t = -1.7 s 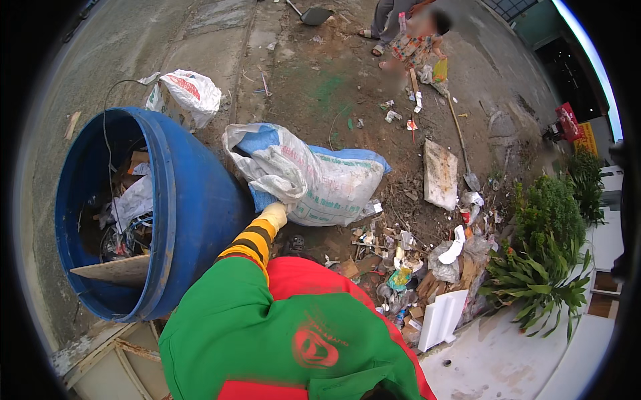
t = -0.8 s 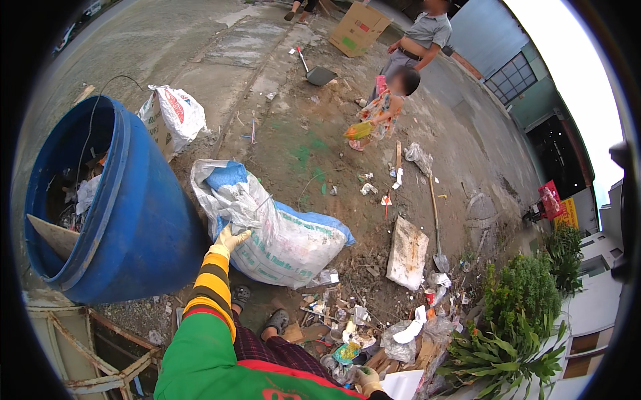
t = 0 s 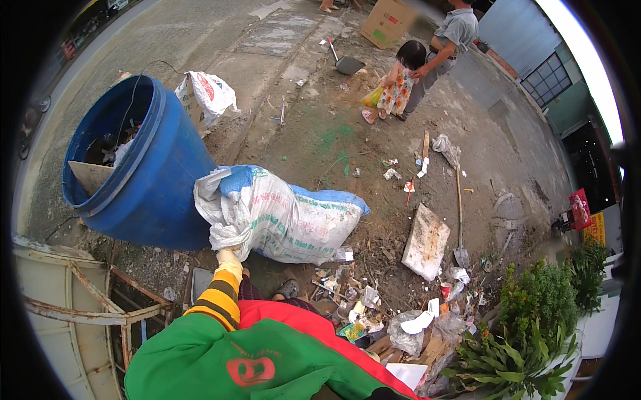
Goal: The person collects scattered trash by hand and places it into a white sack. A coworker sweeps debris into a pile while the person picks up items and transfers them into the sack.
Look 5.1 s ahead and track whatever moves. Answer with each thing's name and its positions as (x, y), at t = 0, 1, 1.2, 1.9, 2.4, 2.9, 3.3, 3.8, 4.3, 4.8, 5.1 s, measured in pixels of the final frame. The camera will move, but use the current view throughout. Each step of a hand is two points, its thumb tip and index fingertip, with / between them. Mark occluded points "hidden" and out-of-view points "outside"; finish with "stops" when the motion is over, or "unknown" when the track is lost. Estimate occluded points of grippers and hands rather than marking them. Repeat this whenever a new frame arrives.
white and blue woven sack: (280, 217) (286, 218) (284, 221) (269, 228) outside stops
left hand: (228, 240)/(229, 241) (257, 229)/(241, 205) (258, 235)/(244, 210) (253, 180)/(249, 186) (248, 171)/(264, 178) (276, 272)/(305, 240) (276, 332)/(306, 310) (293, 398)/(327, 385) outside outside outside
right hand: (363, 350)/(362, 350) (338, 327)/(337, 328) (340, 315)/(339, 316) (354, 322)/(354, 322) (327, 340)/(326, 341) (322, 294)/(327, 287) (298, 311)/(299, 301) (321, 372)/(316, 366) outside outside outside

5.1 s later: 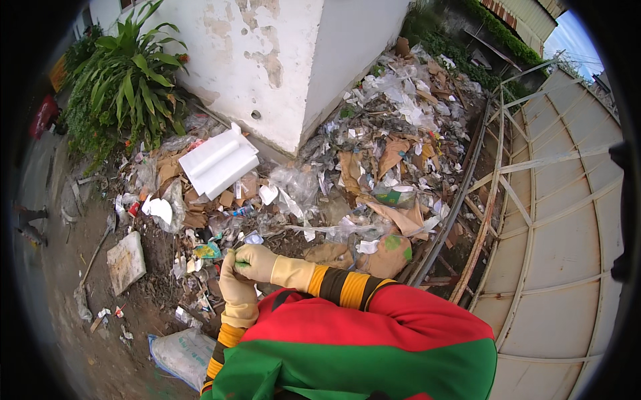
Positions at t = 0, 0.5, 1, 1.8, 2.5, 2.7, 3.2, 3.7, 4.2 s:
left hand: (229, 256)/(239, 250) (257, 276)/(240, 257) (220, 275)/(234, 269) (221, 274)/(227, 262) (208, 308)/(187, 298) (213, 304)/(188, 296) (222, 289)/(193, 283) (213, 289)/(198, 282) (213, 290)/(193, 281)
right hand: (237, 268)/(240, 268) (240, 276)/(240, 273) (230, 270)/(228, 271) (228, 255)/(228, 260) (191, 297)/(191, 299) (193, 292)/(194, 297) (199, 282)/(200, 286) (202, 288)/(204, 292) (205, 275)/(200, 277)

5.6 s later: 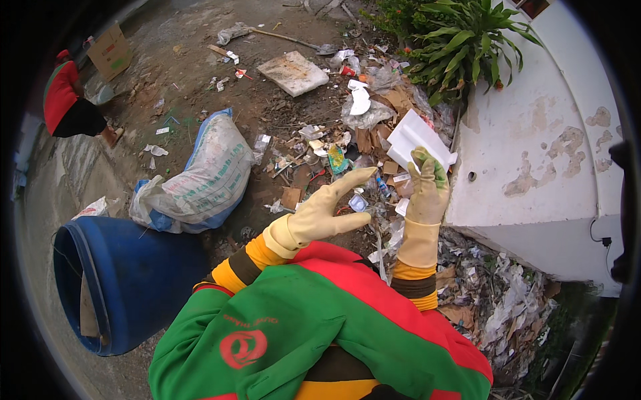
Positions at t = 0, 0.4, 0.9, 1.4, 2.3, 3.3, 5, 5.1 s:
left hand: (366, 218)/(374, 174) (360, 214)/(375, 181) (360, 202)/(368, 172) (300, 152)/(316, 154) (226, 258)/(223, 265) (244, 231)/(242, 238) (241, 231)/(238, 237) (239, 235)/(236, 241)
right hand: (424, 161)/(417, 155) (378, 185)/(373, 171) (396, 169)/(386, 163) (403, 170)/(389, 168) (372, 255)/(371, 258) (373, 271)/(372, 275) (371, 257)/(371, 260) (372, 254)/(371, 257)

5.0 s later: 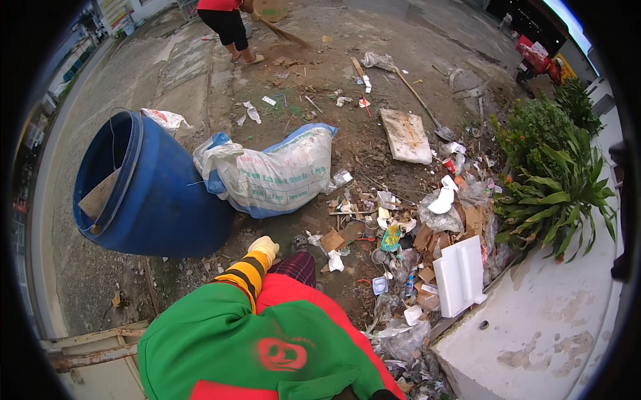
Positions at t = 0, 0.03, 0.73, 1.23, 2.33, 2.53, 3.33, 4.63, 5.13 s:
left hand: (275, 246)/(269, 248) (271, 248)/(265, 249) (254, 208)/(250, 215) (239, 220)/(237, 225) (268, 245)/(263, 246) (270, 251)/(264, 252) (268, 176)/(252, 171) (299, 152)/(293, 157) (321, 54)/(311, 57)
right hand: (358, 337)/(356, 339) (360, 336)/(358, 337) (352, 229)/(354, 230) (361, 255)/(360, 258) (363, 315)/(361, 316) (362, 324)/(360, 326) (393, 286)/(390, 288) (413, 98)/(413, 100) (403, 98)/(404, 101)

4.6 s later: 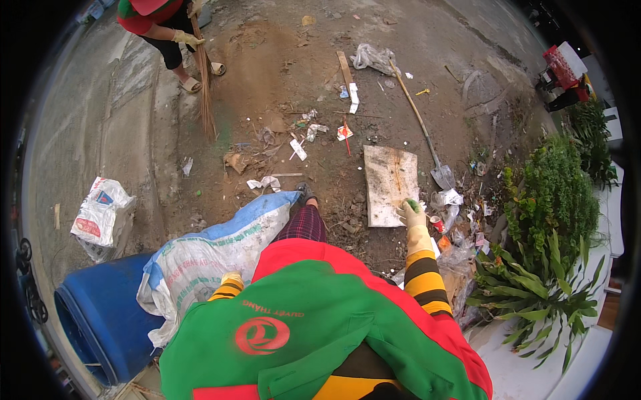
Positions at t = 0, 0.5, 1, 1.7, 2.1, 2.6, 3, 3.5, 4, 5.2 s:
left hand: (242, 274)/(236, 273) (268, 102)/(254, 103) (273, 53)/(262, 62) (252, 11)/(245, 19) outside outside outside outside outside outside
right hand: (404, 205)/(404, 202) (393, 177)/(393, 179) (362, 43)/(363, 44) (353, 14)/(354, 16) (353, 17)/(357, 22) outside outside outside (198, 19)/(197, 21) (231, 3)/(231, 5)

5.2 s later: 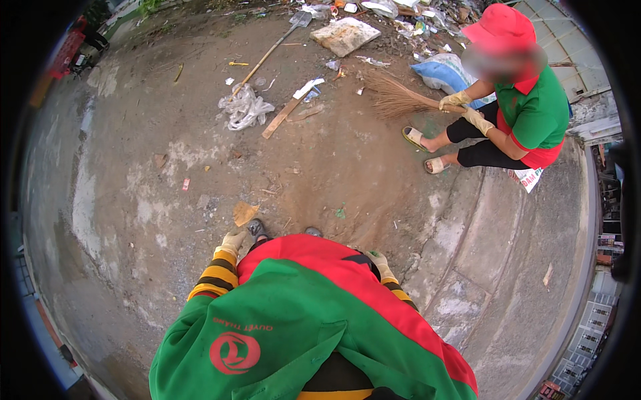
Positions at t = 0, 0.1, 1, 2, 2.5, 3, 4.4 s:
left hand: (246, 232)/(242, 234) (247, 231)/(243, 233) (233, 284)/(231, 289) (197, 309)/(201, 311) (196, 300)/(198, 302) (215, 304)/(216, 304) (223, 293)/(223, 292)
right hand: (366, 250)/(365, 251) (370, 252)/(370, 253) (364, 231)/(365, 234) (270, 270)/(277, 265) (306, 262)/(319, 254) (337, 254)/(349, 248) (371, 284)/(380, 282)

